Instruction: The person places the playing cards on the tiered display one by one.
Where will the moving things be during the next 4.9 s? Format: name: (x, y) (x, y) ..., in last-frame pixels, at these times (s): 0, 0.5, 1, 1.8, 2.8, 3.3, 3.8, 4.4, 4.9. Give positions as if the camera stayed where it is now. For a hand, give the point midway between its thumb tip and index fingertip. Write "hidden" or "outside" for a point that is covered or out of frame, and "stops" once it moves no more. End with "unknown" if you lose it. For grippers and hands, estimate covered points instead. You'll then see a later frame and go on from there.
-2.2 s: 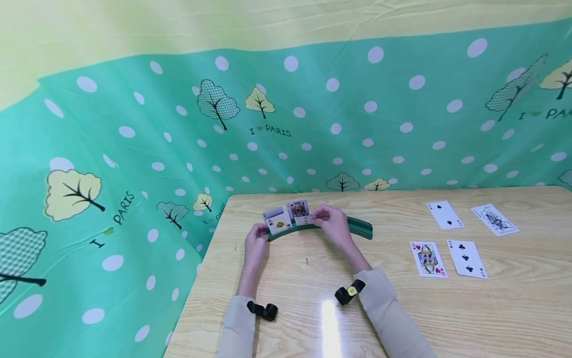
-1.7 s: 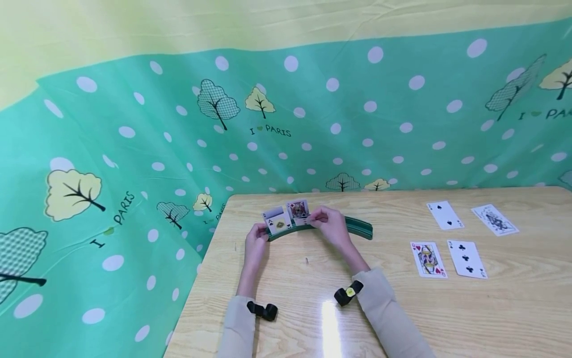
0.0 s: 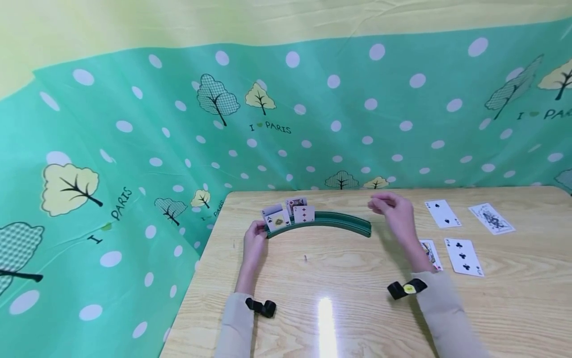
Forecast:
two of spades card: (442, 214) (442, 214) (442, 214) (442, 214) (442, 214) (443, 213) (439, 217) (456, 203) (448, 202)
right hand: (372, 198) (406, 192) (428, 191) (447, 194) (464, 206) (450, 212) (446, 220) (462, 211) (455, 197)

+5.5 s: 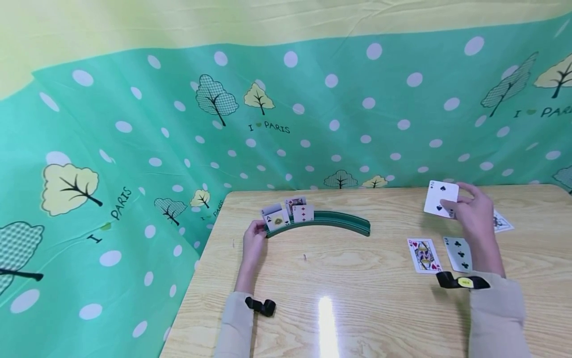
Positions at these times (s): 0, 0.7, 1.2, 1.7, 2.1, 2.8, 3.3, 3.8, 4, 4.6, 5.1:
two of spades card: (442, 199) (438, 198) (436, 197) (433, 199) (429, 198) (421, 196) (413, 194) (399, 191) (391, 189) (352, 188) (332, 196)
right hand: (453, 191) (451, 188) (446, 185) (445, 188) (441, 188) (433, 188) (425, 187) (410, 183) (402, 182) (362, 184) (339, 191)

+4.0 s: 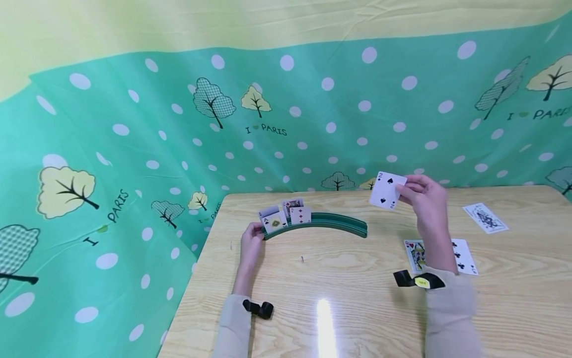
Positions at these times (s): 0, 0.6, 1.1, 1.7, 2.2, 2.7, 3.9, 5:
two of spades card: (387, 191) (349, 190) (330, 197) (322, 204) stops
right hand: (398, 183) (358, 186) (336, 193) (326, 200) (324, 202) (322, 203) (386, 191) (499, 214)

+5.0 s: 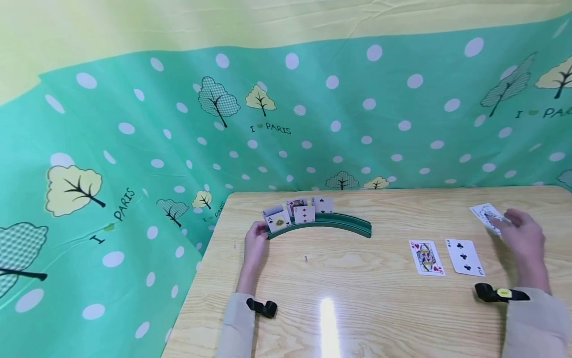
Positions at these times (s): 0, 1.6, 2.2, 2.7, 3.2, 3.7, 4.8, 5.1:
joker card: (492, 218) (485, 222) (489, 209) (479, 204) (464, 199) (451, 198) (438, 197) (432, 193)
right hand: (506, 215) (499, 229) (502, 206) (488, 202) (474, 195) (460, 191) (446, 190) (439, 186)

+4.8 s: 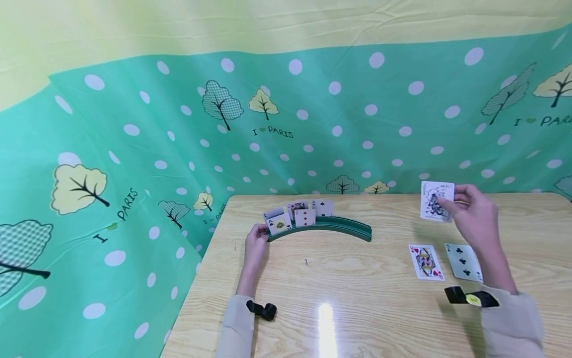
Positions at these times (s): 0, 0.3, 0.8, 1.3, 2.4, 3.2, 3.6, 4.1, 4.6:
joker card: (437, 201) (432, 197) (403, 189) (376, 191) (355, 199) (348, 205) (341, 209) (335, 215) (333, 217)
right hand: (445, 195) (438, 191) (412, 183) (384, 182) (365, 190) (355, 199) (348, 204) (341, 210) (339, 212)

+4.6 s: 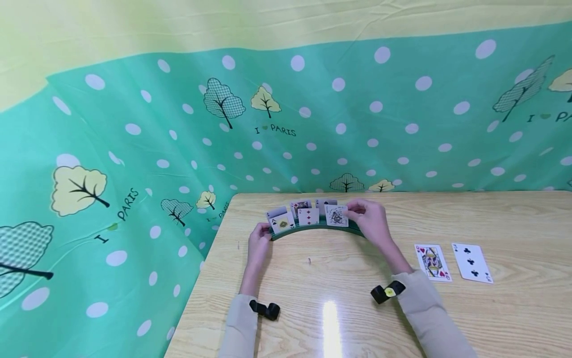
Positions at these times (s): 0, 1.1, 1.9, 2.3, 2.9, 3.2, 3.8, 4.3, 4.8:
queen of hearts card: (433, 263) (433, 263) (433, 263) (433, 263) (433, 263) (433, 263) (434, 267) (435, 226) (438, 215)
right hand: (343, 212) (340, 215) (343, 214) (354, 210) (392, 216) (407, 222) (426, 248) (437, 218) (443, 201)

